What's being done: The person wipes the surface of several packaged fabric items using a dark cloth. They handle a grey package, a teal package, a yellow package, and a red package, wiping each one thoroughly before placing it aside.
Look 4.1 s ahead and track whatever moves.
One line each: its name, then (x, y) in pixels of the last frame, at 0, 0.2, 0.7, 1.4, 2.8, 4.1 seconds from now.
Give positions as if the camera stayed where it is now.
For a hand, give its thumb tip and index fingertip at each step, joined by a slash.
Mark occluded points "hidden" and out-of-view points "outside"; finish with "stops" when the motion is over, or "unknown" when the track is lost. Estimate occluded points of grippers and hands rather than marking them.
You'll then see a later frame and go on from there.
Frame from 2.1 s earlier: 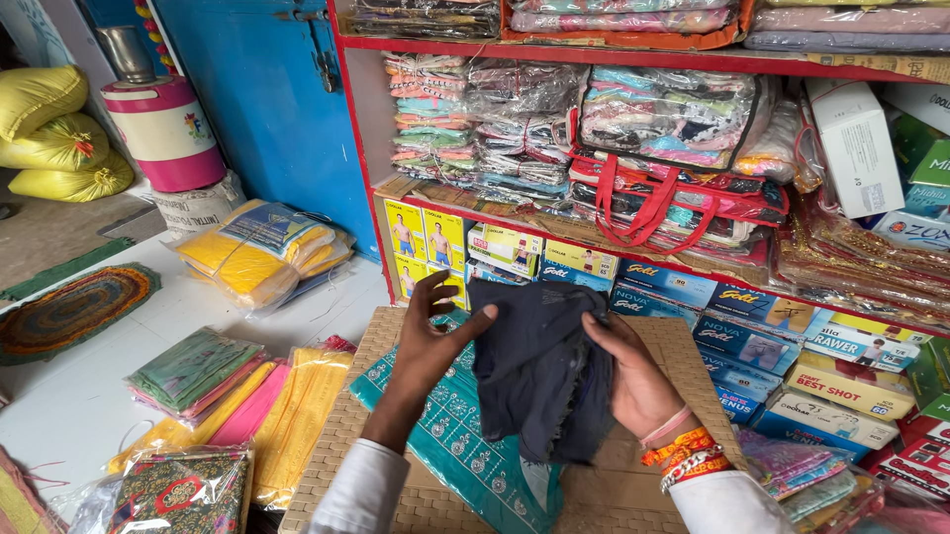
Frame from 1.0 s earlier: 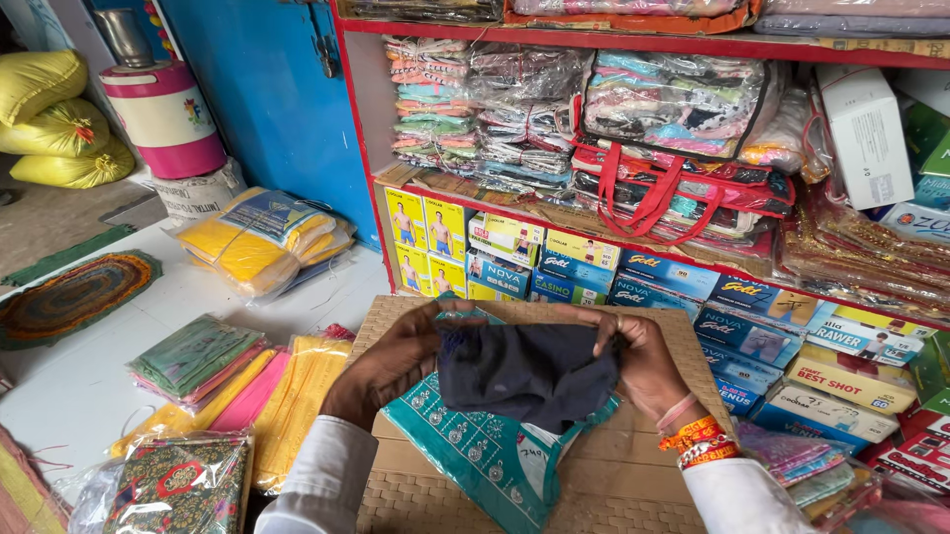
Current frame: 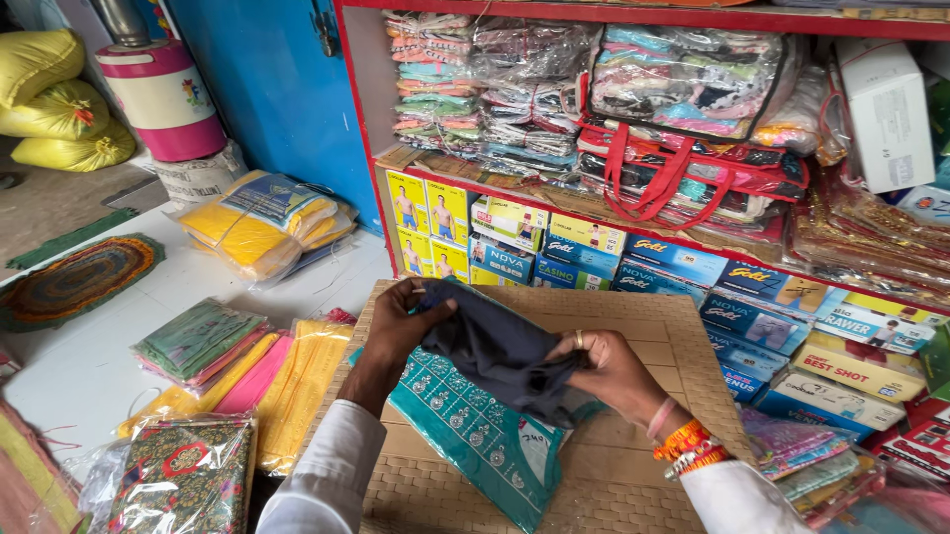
dark navy cloth: (497, 349) (485, 369) (495, 392) (509, 364) (437, 307) (500, 326)
teal garment in plastic packet: (468, 408) (468, 408) (468, 408) (468, 408) (468, 408) (483, 378)
left hand: (452, 305)/(445, 285) (455, 307)/(433, 286) (509, 332)/(463, 310) (513, 387)/(521, 337) (445, 287)/(439, 267) (520, 331)/(515, 302)
right hand: (561, 378)/(548, 363) (540, 422)/(516, 382) (544, 402)/(518, 406) (562, 384)/(578, 341) (544, 376)/(560, 335) (610, 368)/(606, 365)

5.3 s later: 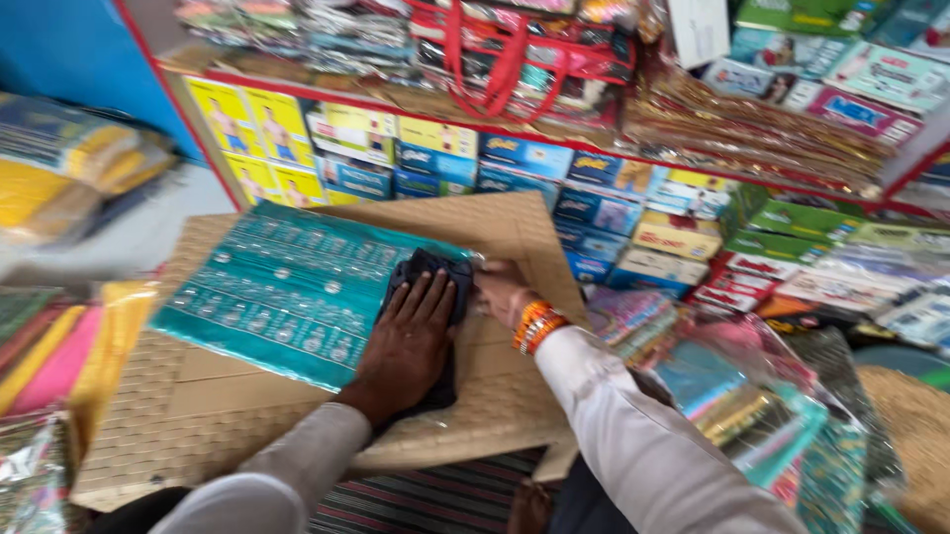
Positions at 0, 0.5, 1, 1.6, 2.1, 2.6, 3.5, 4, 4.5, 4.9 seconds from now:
dark navy cloth: (426, 314) (252, 317) (345, 310) (139, 275) (116, 276) (15, 290) (407, 300) (287, 256) (440, 289) (431, 277)
teal garment in plastic packet: (304, 294) (343, 296) (326, 286) (315, 287) (317, 256) (327, 324) (316, 318) (316, 318) (316, 318) (309, 313)
left hand: (448, 334)/(446, 284) (279, 301)/(258, 262) (353, 299)/(339, 263) (52, 264)/(100, 244) (31, 268)/(56, 229) outside (416, 313)/(410, 285) (293, 243)/(276, 227) (455, 304)/(443, 270) (452, 292)/(446, 249)
right hand: (466, 269)/(463, 273) (474, 262)/(484, 251) (385, 285)/(415, 236) (382, 406)/(357, 318) (384, 314)/(376, 309) (436, 248)/(433, 244) (453, 268)/(452, 258) (454, 266)/(450, 248) (469, 271)/(461, 243) (476, 263)/(490, 265)

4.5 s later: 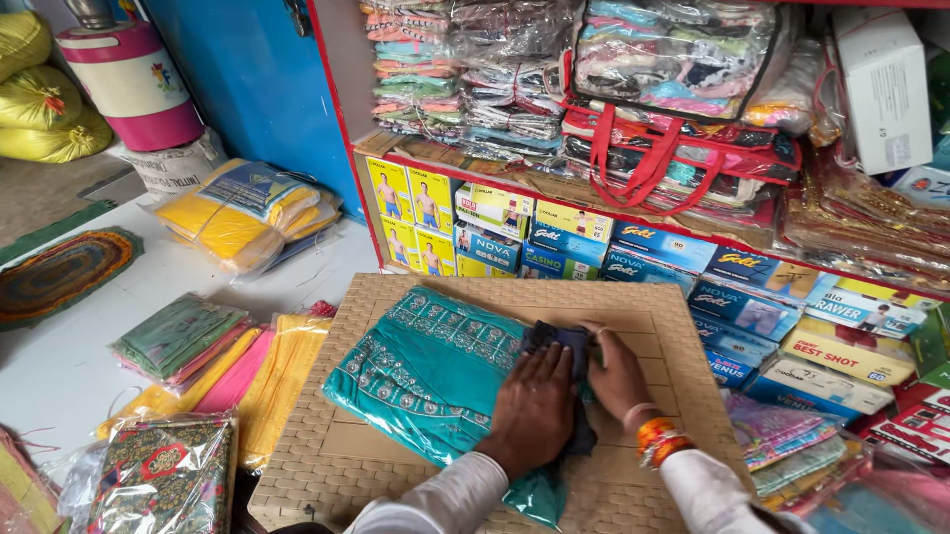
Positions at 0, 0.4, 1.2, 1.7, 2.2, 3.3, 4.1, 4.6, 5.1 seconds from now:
dark navy cloth: (560, 371) (551, 356) (422, 387) (478, 384) (348, 351) (434, 314) (298, 392) (311, 358) (287, 348)
teal garment in plastic packet: (445, 386) (438, 375) (464, 383) (430, 373) (446, 371) (446, 371) (442, 383) (448, 371) (444, 343)
left hand: (573, 390)/(564, 352) (571, 377)/(569, 331) (430, 394)/(429, 348) (503, 408)/(493, 368) (350, 330)/(344, 321) (456, 318)/(441, 285) (282, 347)/(285, 344) (270, 331)/(306, 317) (241, 322)/(276, 312)
right hand: (587, 355)/(582, 325) (593, 348)/(608, 352) (603, 350)/(610, 338) (513, 353)/(526, 326) (489, 367)/(518, 329) (500, 367)/(524, 331) (466, 392)/(499, 331) (443, 450)/(427, 385) (459, 377)/(453, 356)

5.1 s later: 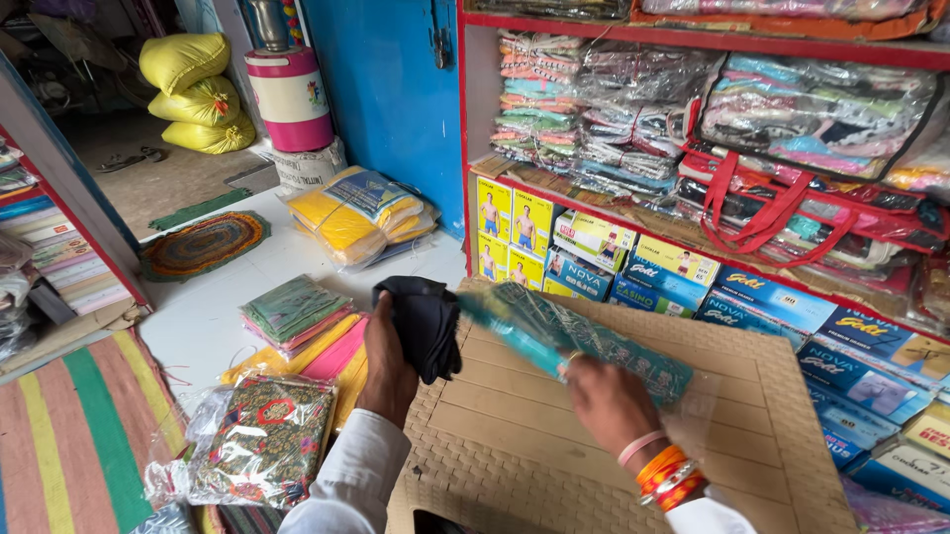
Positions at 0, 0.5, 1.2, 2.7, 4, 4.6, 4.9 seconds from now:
dark navy cloth: (422, 323) (451, 324) (575, 359) (483, 365) stops
teal garment in plastic packet: (576, 341) (603, 302) (596, 391) (607, 327) (236, 362) outside (97, 524)
left hand: (385, 294)/(411, 292) (420, 294)/(435, 296) (597, 373)/(598, 346) (547, 316)/(560, 332) (156, 388)/(164, 366) outside outside
right hand: (569, 380)/(563, 360) (693, 301)/(662, 301) (642, 386)/(632, 384) (686, 316)/(665, 305) (323, 322)/(309, 309) (208, 475)/(192, 479) (216, 497)/(221, 483)

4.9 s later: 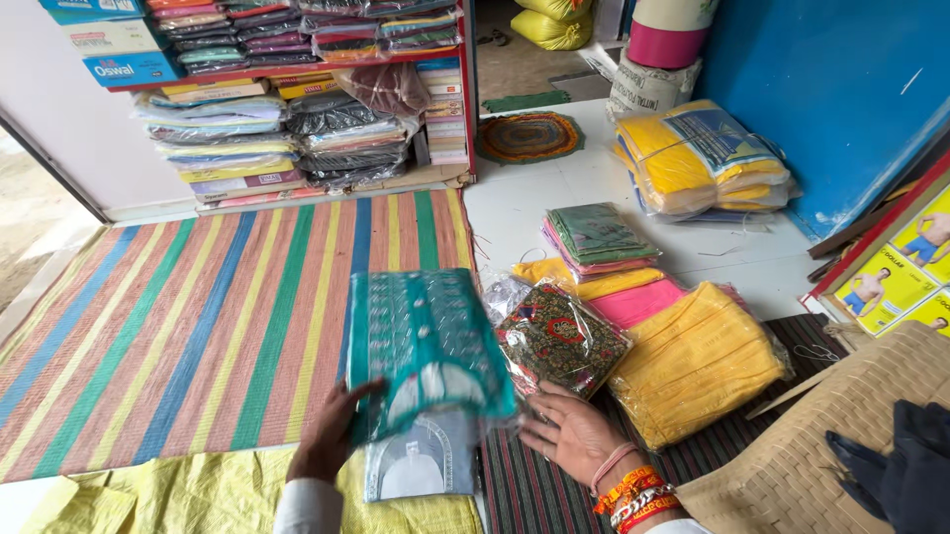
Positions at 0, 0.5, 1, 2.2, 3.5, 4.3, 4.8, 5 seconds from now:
teal garment in plastic packet: (423, 349) (429, 401) (653, 445) stops
yellow embroidered garment in plastic packet: (695, 363) (695, 363) (695, 363) (699, 317) outside outside outside outside
left hand: (378, 384)/(377, 376) (403, 433)/(383, 423) (604, 385)/(603, 383) (669, 338)/(672, 339) outside outside outside outside
right hand: (542, 399)/(536, 384) (558, 378)/(543, 375) (686, 325)/(672, 322) (766, 321)/(754, 311) outside outside outside outside

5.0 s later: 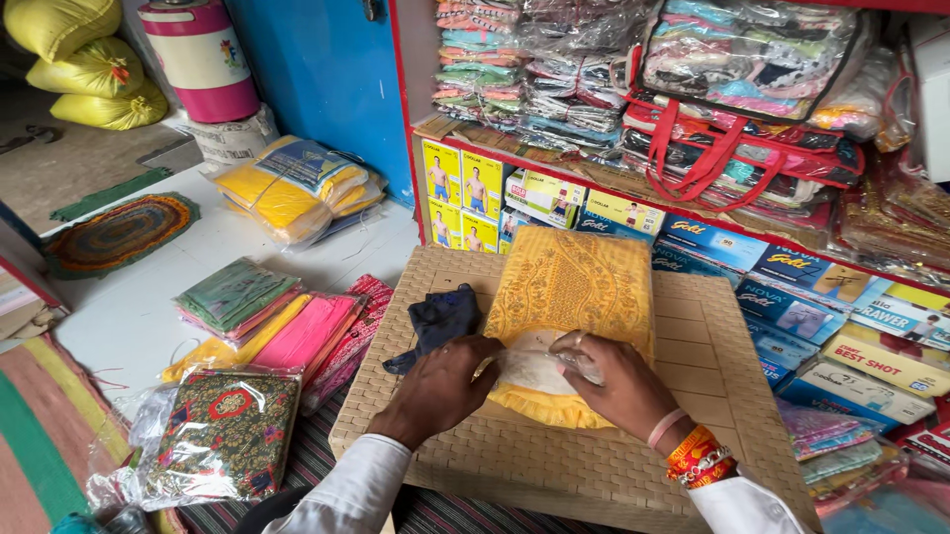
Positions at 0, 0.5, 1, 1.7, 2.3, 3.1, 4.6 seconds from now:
left hand: (496, 369)/(496, 347) (517, 384)/(481, 333) (504, 378)/(480, 333) (490, 418)/(499, 378) (536, 408)/(561, 387) (544, 408)/(576, 397) (545, 410)/(554, 317)
right hand: (555, 374)/(553, 353) (547, 366)/(561, 366) (554, 393)/(553, 374) (629, 441)/(600, 378) (631, 427)/(620, 389) (623, 431)/(610, 415) (618, 395)/(592, 336)

